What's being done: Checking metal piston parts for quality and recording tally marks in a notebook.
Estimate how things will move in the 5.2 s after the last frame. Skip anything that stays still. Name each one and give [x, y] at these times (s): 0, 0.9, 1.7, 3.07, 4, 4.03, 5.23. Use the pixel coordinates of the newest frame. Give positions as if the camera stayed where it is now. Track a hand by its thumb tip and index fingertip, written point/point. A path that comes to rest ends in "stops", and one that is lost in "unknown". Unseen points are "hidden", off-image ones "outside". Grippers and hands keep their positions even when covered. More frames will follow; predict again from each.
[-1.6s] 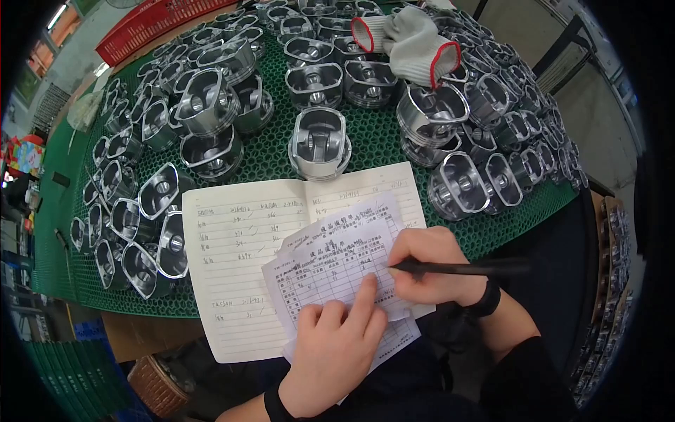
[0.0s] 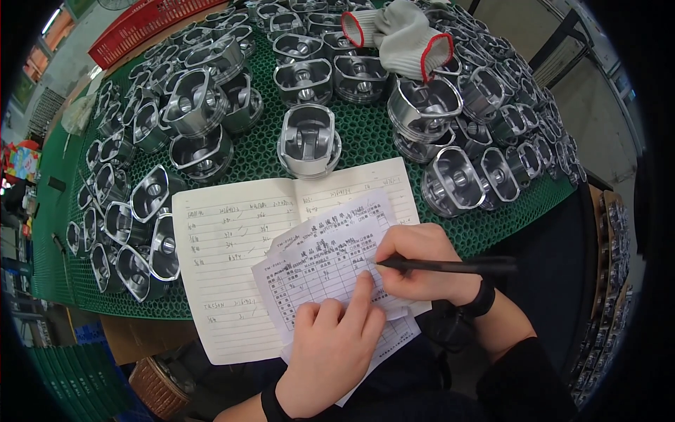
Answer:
black pen: [443, 266] [420, 281] [441, 359] [493, 339] [424, 349] [422, 351] hidden
bunch of printed paper forms: [329, 270] [326, 268] [373, 366] [381, 340] [352, 340] [350, 339] hidden
right hand: [386, 264]/[388, 258] [386, 252]/[378, 240] [395, 357]/[389, 326] [455, 331]/[440, 307] [381, 325]/[400, 315] [381, 324]/[399, 314] [440, 345]/[437, 349]

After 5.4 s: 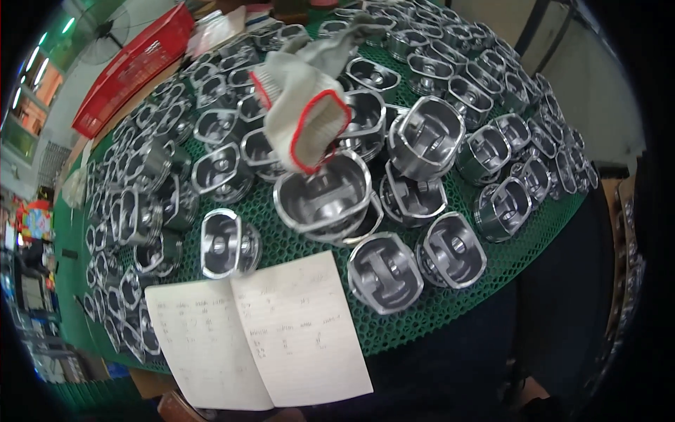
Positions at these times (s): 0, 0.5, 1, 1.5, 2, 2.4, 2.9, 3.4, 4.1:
black pen: hidden hidden hidden hidden [530, 320] [445, 338] [411, 365] [597, 279] [576, 253]
bunch of printed paper forms: hidden [297, 360] hidden hidden hidden hidden [339, 405] [353, 416] [478, 363]
open lined notebook: [253, 338] [253, 338] [253, 338] [253, 338] [253, 338] [253, 338] [271, 376] [501, 262] [489, 219]
left hand: [302, 408]/[301, 414] [290, 406]/[286, 410] [300, 411]/[295, 416] outside outside [361, 417]/[358, 421] [332, 420]/[328, 416] outside/[332, 421] [453, 363]/[448, 362]
right hand: [474, 348]/[472, 352] [472, 374]/[468, 377] [491, 351]/[488, 355] [511, 309]/[508, 314] [497, 317]/[490, 317] [405, 356]/[387, 348] [363, 389]/[345, 380] [570, 276]/[553, 261] [554, 228]/[543, 213]

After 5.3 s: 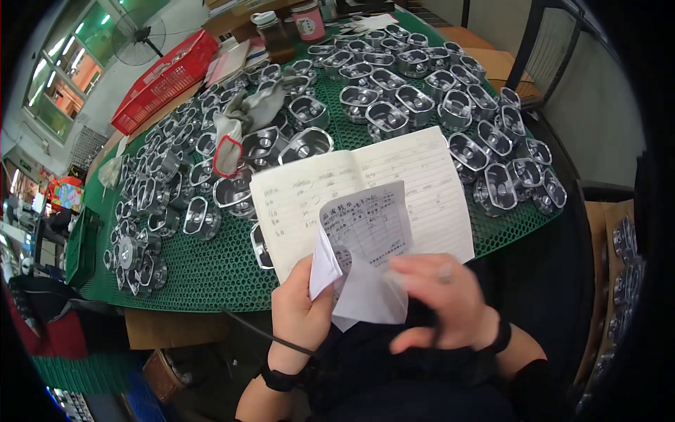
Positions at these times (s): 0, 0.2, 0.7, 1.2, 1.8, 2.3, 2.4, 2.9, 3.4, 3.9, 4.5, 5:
black pen: [441, 308] [413, 289] [427, 270] [437, 270] [436, 269] [440, 268] [441, 268] [441, 264] [436, 263] [381, 200] [450, 143] [477, 124]
bunch of printed paper forms: [361, 253] [364, 251] [358, 251] [358, 255] [355, 260] [355, 261] [353, 261] [352, 260] [351, 256] [364, 244] [399, 307] [405, 330]
open lined notebook: [361, 211] [361, 211] [361, 211] [361, 211] [361, 211] [361, 211] [361, 211] [361, 211] [361, 211] [370, 219] [439, 189] [460, 191]
left hand: [331, 277]/[326, 254] [335, 272]/[333, 254] [326, 274]/[328, 255] [323, 278]/[328, 256] [312, 270]/[325, 254] unknown
right hand: [397, 320]/[401, 273] [392, 277]/[388, 241] [405, 248]/[414, 200] [402, 238]/[401, 192] [398, 248]/[401, 191] [400, 242]/[398, 191] [399, 241]/[395, 194] [401, 237]/[393, 197] [397, 234]/[393, 192] [365, 167]/[355, 154] [417, 101]/[421, 102] [451, 83]/[457, 87]

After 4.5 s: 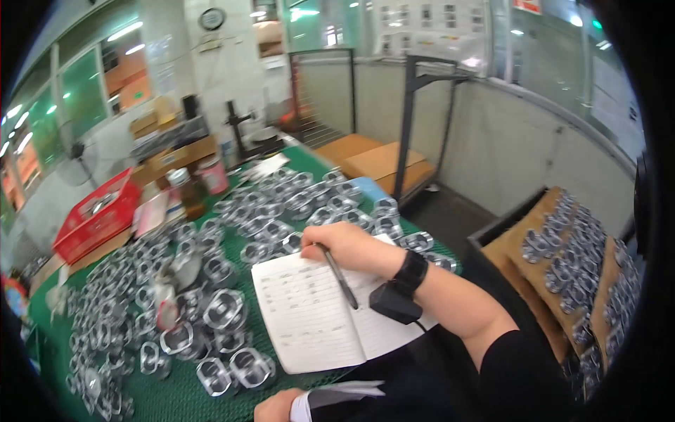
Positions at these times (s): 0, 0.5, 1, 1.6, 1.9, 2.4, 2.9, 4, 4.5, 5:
black pen: [337, 274] [353, 256] [322, 271] [389, 269] [393, 286] [390, 296] [388, 297] [384, 296] [384, 295] [393, 287]
bunch of printed paper forms: [335, 397] [346, 411] outside [372, 354] [376, 346] [376, 345] [375, 346] [326, 332] [322, 336] [352, 368]
open lined notebook: [340, 308] [356, 305] [328, 300] [323, 303] stops
left hand: [302, 406]/[304, 388] [325, 410]/[327, 398] [330, 419]/[334, 407] [345, 362]/[347, 350] [352, 352]/[350, 348] [350, 351]/[348, 347] [350, 352]/[348, 347] [302, 347]/[294, 336] [293, 349]/[294, 338] [322, 375]/[326, 354]
right hand: [305, 253]/[310, 250] [326, 234]/[333, 233] [296, 249]/[303, 246] [346, 273]/[330, 267] [357, 308]/[352, 302] [353, 310]/[354, 304] [351, 311]/[352, 306] [349, 304]/[340, 292] [350, 307]/[342, 294] [358, 294]/[341, 291]

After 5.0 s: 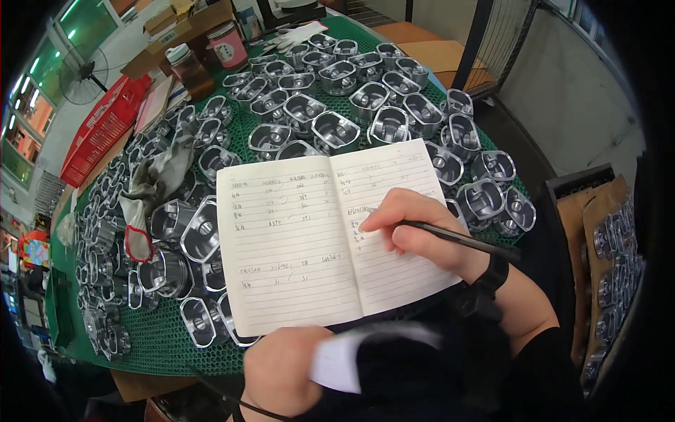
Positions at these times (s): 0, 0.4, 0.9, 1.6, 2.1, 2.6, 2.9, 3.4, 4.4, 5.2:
black pen: [454, 236] [443, 251] [439, 250] [453, 230] [448, 230] [454, 249] [446, 253] [443, 247] [453, 236] [443, 244]
bunch of printed paper forms: [364, 353] [401, 321] [403, 320] [363, 279] [357, 279] [409, 322] [410, 318] [408, 317] [345, 280] [334, 292]
left hand: [320, 354]/[331, 330] [369, 319]/[368, 308] [370, 319]/[368, 311] [315, 296]/[312, 277] [309, 291]/[305, 275] [373, 313]/[374, 301] [373, 312]/[373, 300] [373, 313]/[372, 302] [305, 304]/[297, 281] [290, 318]/[295, 288]
right hand: [397, 235]/[369, 223] [385, 265]/[381, 250] [382, 258]/[381, 245] [381, 232]/[373, 218] [381, 226]/[372, 216] [396, 251]/[388, 243] [392, 263]/[384, 250] [385, 251]/[384, 242] [401, 247]/[376, 222] [386, 255]/[375, 231]

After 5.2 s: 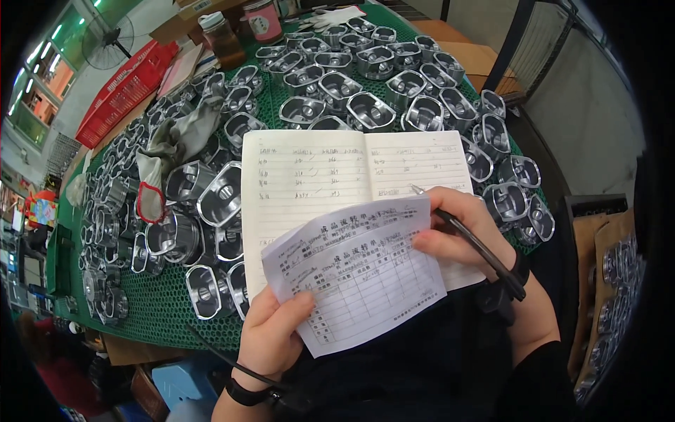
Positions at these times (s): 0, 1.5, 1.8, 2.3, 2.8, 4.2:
black pen: [470, 238] [472, 237] [472, 237] [471, 239] [485, 217] [489, 236]
bunch of printed paper forms: [356, 274] [356, 277] [356, 277] [356, 279] [379, 291] [442, 311]
right hand: [414, 242]/[404, 216] [421, 242]/[411, 216] [420, 243]/[410, 217] [420, 243]/[410, 219] [440, 214]/[414, 200] [436, 240]/[439, 230]

